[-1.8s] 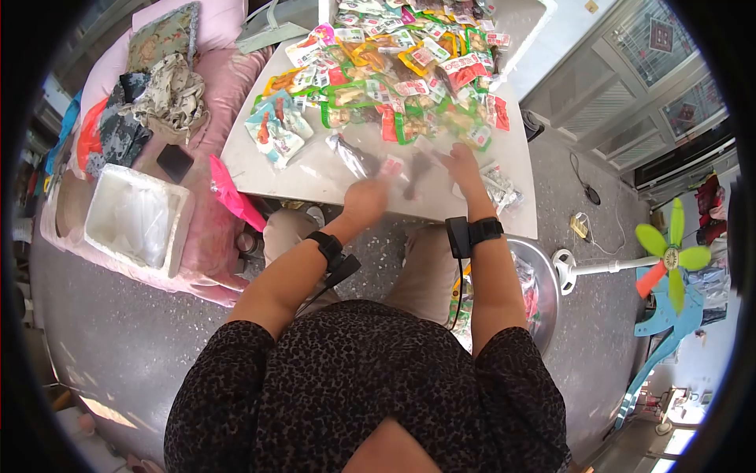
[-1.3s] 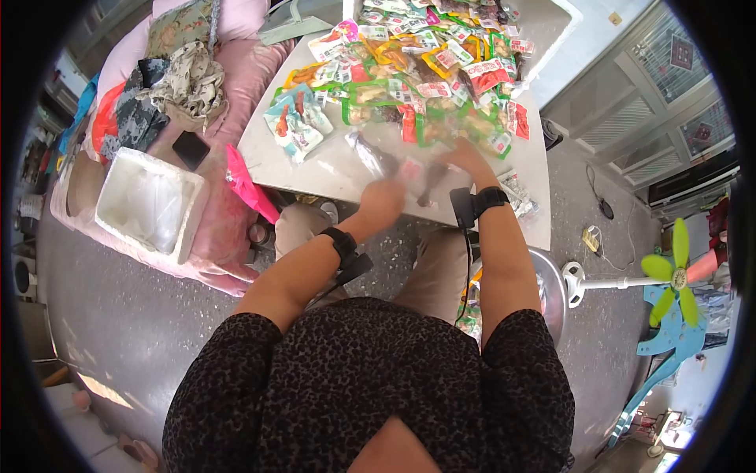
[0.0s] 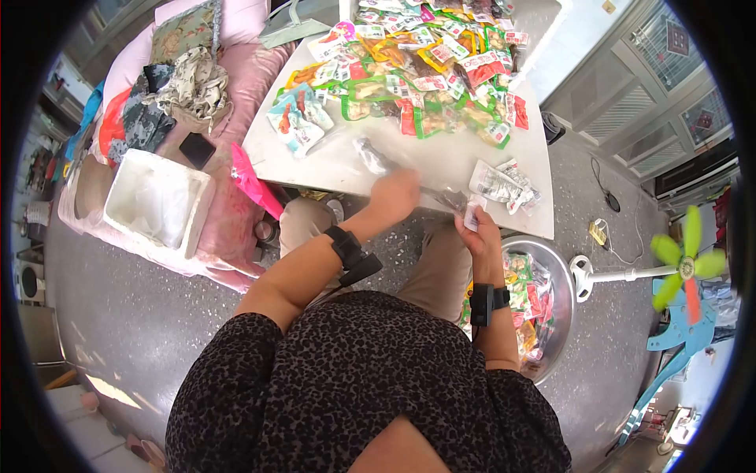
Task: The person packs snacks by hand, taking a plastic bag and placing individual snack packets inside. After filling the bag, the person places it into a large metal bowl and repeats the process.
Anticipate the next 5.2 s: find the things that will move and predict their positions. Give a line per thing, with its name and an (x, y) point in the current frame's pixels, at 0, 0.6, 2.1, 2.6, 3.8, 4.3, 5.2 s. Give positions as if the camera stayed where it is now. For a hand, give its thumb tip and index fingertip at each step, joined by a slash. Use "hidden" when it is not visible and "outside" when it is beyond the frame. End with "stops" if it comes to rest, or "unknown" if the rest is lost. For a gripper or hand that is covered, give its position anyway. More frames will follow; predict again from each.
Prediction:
clear plastic bag with dark snacks: (385, 164) (383, 174) (375, 171) (375, 179) (358, 170) (366, 161) (356, 167)
dark snack packet with red-white label: (450, 202) (404, 192) (387, 177) (395, 199) (413, 215) hidden hidden
left hand: (416, 186)/(417, 183) (413, 203)/(416, 191) (401, 209)/(405, 203) (395, 215)/(396, 211) (396, 183)/(390, 185) (397, 194)/(403, 182) (397, 191)/(402, 178)
right hand: (478, 207)/(472, 204) (417, 201)/(414, 200) (404, 202)/(399, 192) (411, 223)/(407, 222) (444, 236)/(439, 230) (403, 203)/(400, 195) (392, 189)/(389, 183)

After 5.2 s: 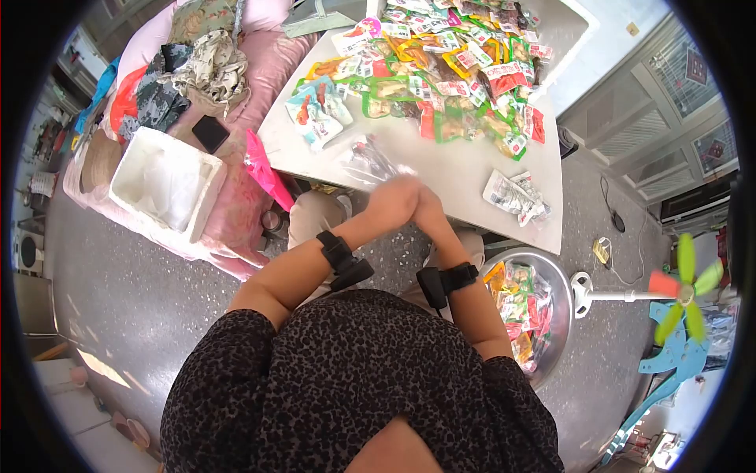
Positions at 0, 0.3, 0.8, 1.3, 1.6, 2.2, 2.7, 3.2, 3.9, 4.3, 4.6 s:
dark snack packet with red-white label: (445, 78) (445, 78) (445, 78) (445, 78) (445, 79) (465, 192) (448, 214) (410, 187) (402, 183) hidden hidden
left hand: (413, 193)/(419, 181) (412, 193)/(415, 183) (406, 185)/(407, 181) (404, 187)/(405, 184) (405, 186)/(404, 182) (407, 186)/(411, 176) (413, 190)/(411, 185) (420, 205)/(418, 198) (407, 199)/(411, 186) (413, 196)/(419, 185) (409, 198)/(416, 181)
right hand: (409, 191)/(405, 185) (413, 188)/(407, 189) (440, 163)/(438, 160) (447, 102)/(450, 95) (445, 101)/(444, 90) (497, 207)/(495, 198) (476, 225)/(470, 214) (424, 201)/(419, 201) (424, 192)/(425, 203) (411, 180)/(402, 179) (406, 186)/(399, 191)

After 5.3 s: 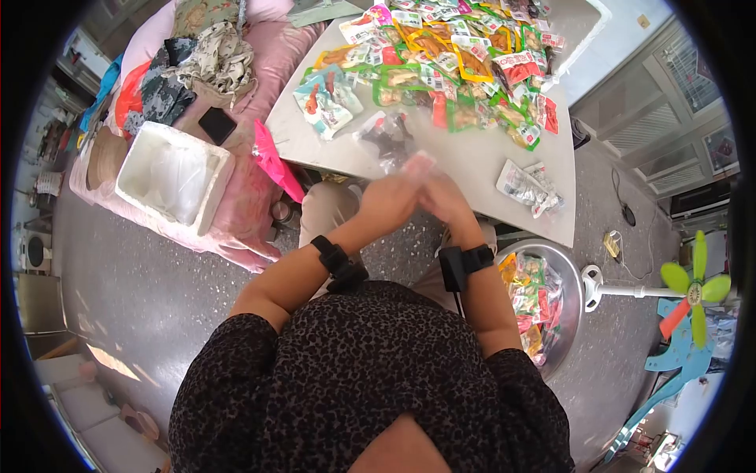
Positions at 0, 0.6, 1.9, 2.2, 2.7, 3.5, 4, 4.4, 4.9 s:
clear plastic bag with dark snacks: (393, 145) (399, 146) (422, 215) (427, 228) (431, 217) (429, 219) (444, 260) (453, 281) (553, 311)
left hand: (414, 200)/(419, 184) (405, 191)/(411, 184) (414, 163)/(418, 149) (419, 197)/(429, 188) (412, 177)/(423, 180) (417, 179)/(423, 185) (436, 218)/(443, 220) (453, 240)/(458, 243) (433, 215)/(438, 214)
right hand: (422, 175)/(416, 176) (446, 163)/(447, 157) (446, 198)/(445, 176) (456, 208)/(453, 187) (465, 205)/(466, 195) (481, 211)/(487, 187) (467, 255)/(472, 249) (477, 275)/(478, 272) (562, 316)/(559, 322)

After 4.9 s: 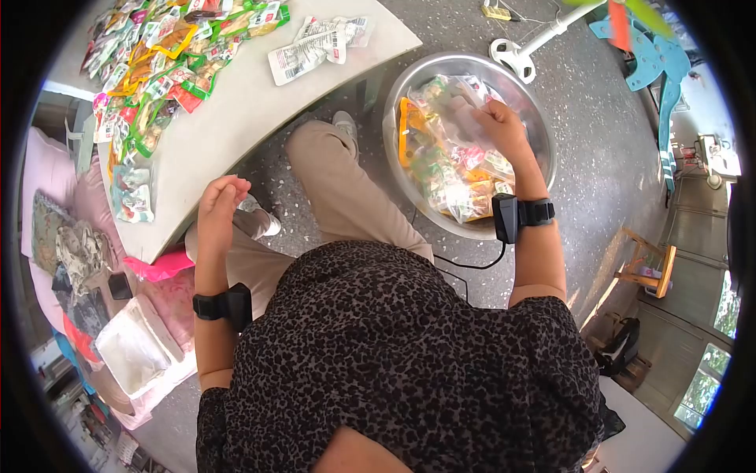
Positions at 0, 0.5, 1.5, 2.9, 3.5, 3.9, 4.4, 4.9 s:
clear plastic bag with dark snacks: (461, 118) (437, 143) (428, 170) hidden hidden hidden hidden hidden
empty clear plastic bag: hidden hidden hidden (136, 372) (123, 268) (163, 232) (170, 226) (190, 213)
left hand: (228, 187)/(236, 177) (241, 211)/(244, 208) (225, 236)/(225, 231) (122, 363)/(126, 359) (113, 295)/(110, 276) (135, 263)/(140, 237) (149, 260)/(143, 257) (187, 248)/(180, 234)
right hand: (475, 115)/(480, 122) (446, 152)/(448, 154) (445, 185)/(449, 183) (404, 129)/(405, 129) (216, 220)/(202, 189) (180, 212)/(169, 229) (205, 182)/(207, 180) (214, 191)/(218, 190)

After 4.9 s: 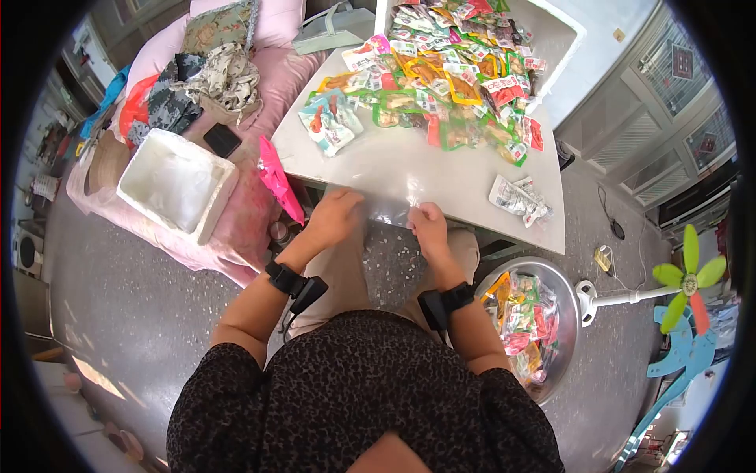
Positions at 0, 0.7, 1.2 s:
empty clear plastic bag: (384, 199) (361, 199) (353, 207)
left hand: (354, 211)/(360, 198) (388, 208)/(389, 214) (389, 223)/(386, 226)
right hand: (412, 209)/(413, 211) (390, 216)/(389, 216) (390, 215)/(388, 222)

